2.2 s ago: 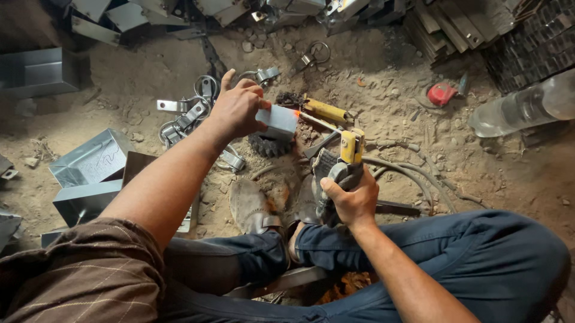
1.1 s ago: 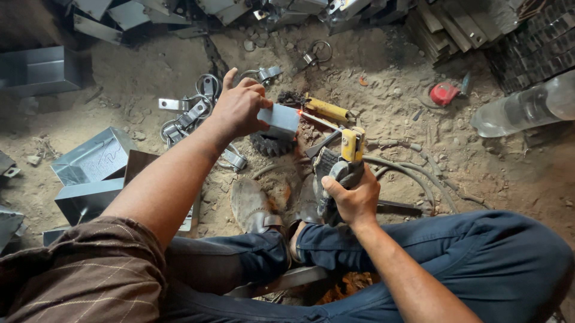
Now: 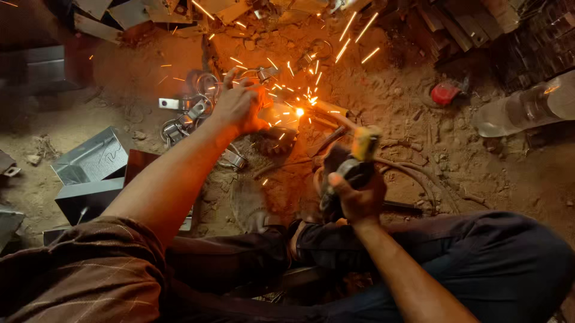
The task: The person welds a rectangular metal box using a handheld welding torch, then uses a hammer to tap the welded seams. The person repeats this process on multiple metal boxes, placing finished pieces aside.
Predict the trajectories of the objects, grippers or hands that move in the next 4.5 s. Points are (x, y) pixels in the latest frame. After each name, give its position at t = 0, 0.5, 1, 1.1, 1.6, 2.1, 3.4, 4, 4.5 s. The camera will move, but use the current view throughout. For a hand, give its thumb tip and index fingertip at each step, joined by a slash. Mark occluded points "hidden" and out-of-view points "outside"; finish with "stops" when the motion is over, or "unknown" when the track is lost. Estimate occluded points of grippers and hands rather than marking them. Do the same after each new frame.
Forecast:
yellow and black welding torch: (358, 164) (354, 166) (349, 170) (349, 171) (345, 175) (348, 175) (361, 175) (354, 180) (350, 181)
left hand: (267, 130)/(259, 107) (263, 131)/(265, 109) (257, 158)/(265, 111) (260, 157)/(266, 110) (247, 148)/(256, 104) (249, 148)/(256, 105) (252, 148)/(254, 105) (243, 150)/(252, 111) (245, 151)/(253, 112)
right hand: (334, 174)/(349, 164) (329, 179)/(344, 174) (327, 183)/(344, 173) (327, 184)/(341, 177) (325, 188)/(341, 179) (327, 188)/(344, 177) (341, 184)/(350, 181) (334, 194)/(350, 185) (330, 195)/(344, 187)

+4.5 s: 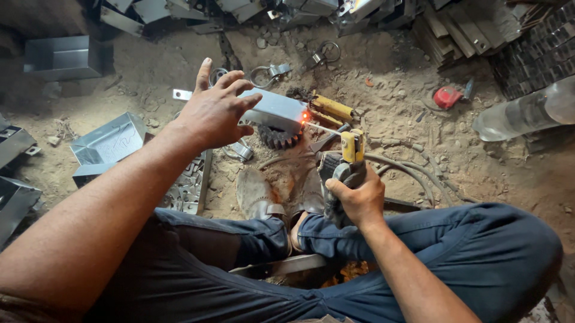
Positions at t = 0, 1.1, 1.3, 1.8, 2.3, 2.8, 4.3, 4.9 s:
yellow and black welding torch: (349, 168) (362, 161) (363, 159) (386, 120) (406, 128) (396, 133) stops
rectangular metal box: (273, 110) (273, 110) (273, 110) (273, 110) (273, 110) (273, 110) (273, 123) (291, 82)
left hand: (250, 134)/(259, 97) (248, 134)/(259, 96) (248, 134)/(257, 97) (253, 131)/(262, 93) (248, 130)/(261, 97) (255, 132)/(268, 101) (271, 121)/(281, 101) (271, 120)/(256, 64)
right hand: (329, 180)/(343, 174) (339, 169)/(353, 164) (339, 166)/(351, 162) (369, 136)/(390, 120) (401, 133)/(399, 115) (383, 144)/(390, 109) (333, 191)/(334, 164) (303, 243)/(295, 206)

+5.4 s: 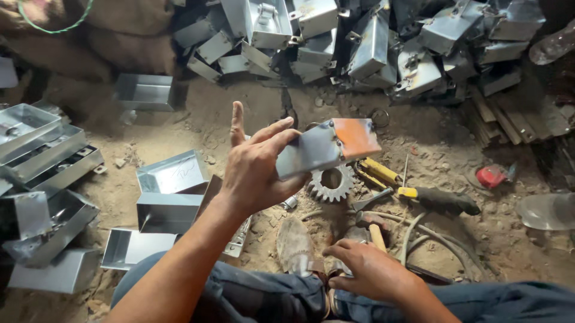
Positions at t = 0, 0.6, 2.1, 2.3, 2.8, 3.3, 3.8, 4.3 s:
rectangular metal box: (322, 147) (319, 152) (257, 92) (254, 91) (270, 121) (179, 116) (172, 160) (168, 150)
left hand: (308, 171)/(297, 134) (304, 173)/(295, 136) (227, 119)/(231, 134) (222, 114)/(229, 132) (272, 137)/(249, 111) (177, 134)/(165, 117) (152, 174)/(151, 157) (149, 163)/(152, 162)
right hand: (335, 285)/(325, 251) (337, 283)/(328, 250) (340, 281)/(329, 248) (339, 282)/(328, 250) (341, 277)/(329, 246) (332, 277)/(318, 244) (344, 278)/(330, 246) (344, 276)/(331, 245)

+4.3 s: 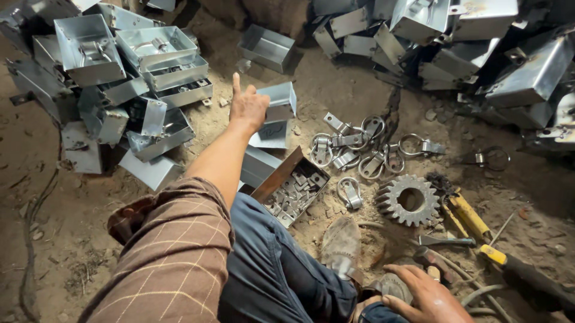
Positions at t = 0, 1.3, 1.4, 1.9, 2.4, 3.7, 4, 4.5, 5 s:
rectangular metal box: (271, 102) (287, 91) stops
rectangular metal box: (260, 167) (260, 167) (260, 167) (260, 167) (260, 167) (450, 253) (443, 259) (427, 245) (428, 202)
wooden-handled hammer: (432, 272) (432, 272) (432, 272) (432, 272) (432, 272) hidden hidden hidden (435, 295)
left hand: (259, 106)/(262, 106) (189, 215)/(179, 200) (194, 221)/(185, 205) (234, 159)/(218, 144) (233, 147)/(227, 150) (478, 248)/(471, 246) (468, 251)/(470, 247) (440, 226)/(445, 216) (430, 191)/(444, 183)
right hand: (387, 300)/(387, 264) (390, 270)/(394, 252) (389, 270)/(393, 253) (405, 279)/(416, 262) (414, 288)/(427, 274) (447, 287)/(498, 263) (457, 282)/(487, 265) (435, 274)/(477, 253) (415, 309)/(441, 305)

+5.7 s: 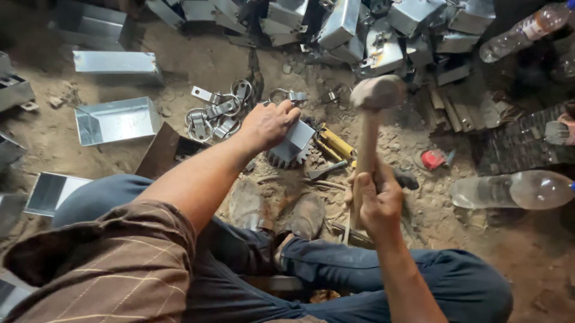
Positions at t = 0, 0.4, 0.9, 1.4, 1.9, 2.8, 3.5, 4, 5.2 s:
rectangular metal box: (289, 139) (289, 142) (288, 148) (290, 143) (290, 140) (306, 139) (309, 136) (310, 138) (313, 140)
wooden-handled hammer: (368, 139) (324, 155) (333, 157) (342, 151) (334, 159) (347, 142) (311, 111) (318, 125) (306, 132)
left hand: (287, 121)/(292, 114) (287, 125)/(295, 118) (287, 129)/(297, 117) (288, 129)/(297, 116) (283, 131)/(306, 108) (283, 127)/(288, 120) (284, 151)/(282, 125) (285, 154)/(282, 125) (288, 148)/(281, 132)
right hand: (363, 176)/(361, 157) (326, 178)/(325, 183) (335, 180)/(334, 186) (339, 176)/(339, 185) (330, 175)/(330, 186) (343, 165)/(342, 177) (317, 143)/(321, 153) (321, 151)/(322, 160) (315, 149)/(319, 165)

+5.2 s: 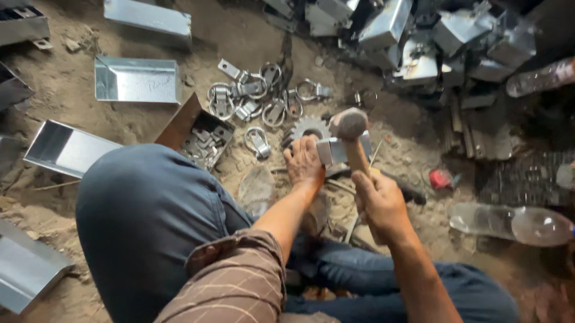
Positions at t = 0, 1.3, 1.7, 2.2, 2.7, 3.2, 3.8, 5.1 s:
rectangular metal box: (340, 151) (308, 123) (307, 127) (334, 136) (313, 134) (311, 135) (331, 141) (301, 135)
wooden-handled hammer: (358, 158) (371, 184) (316, 205) (336, 181) (301, 195) (294, 200) (318, 193) (363, 179)
left hand: (316, 154)/(313, 137) (318, 146)/(330, 111) (346, 113)/(324, 120) (353, 119)/(333, 127) (327, 135)/(339, 121) (360, 119)/(337, 126) (350, 135)/(338, 137) (329, 136)/(313, 140)
right hand: (355, 170)/(354, 186) (363, 193)/(356, 202) (312, 228)/(319, 219) (329, 192)/(331, 188) (293, 214)/(303, 208) (293, 225)/(301, 208) (307, 209)/(311, 206) (361, 177)/(346, 184)

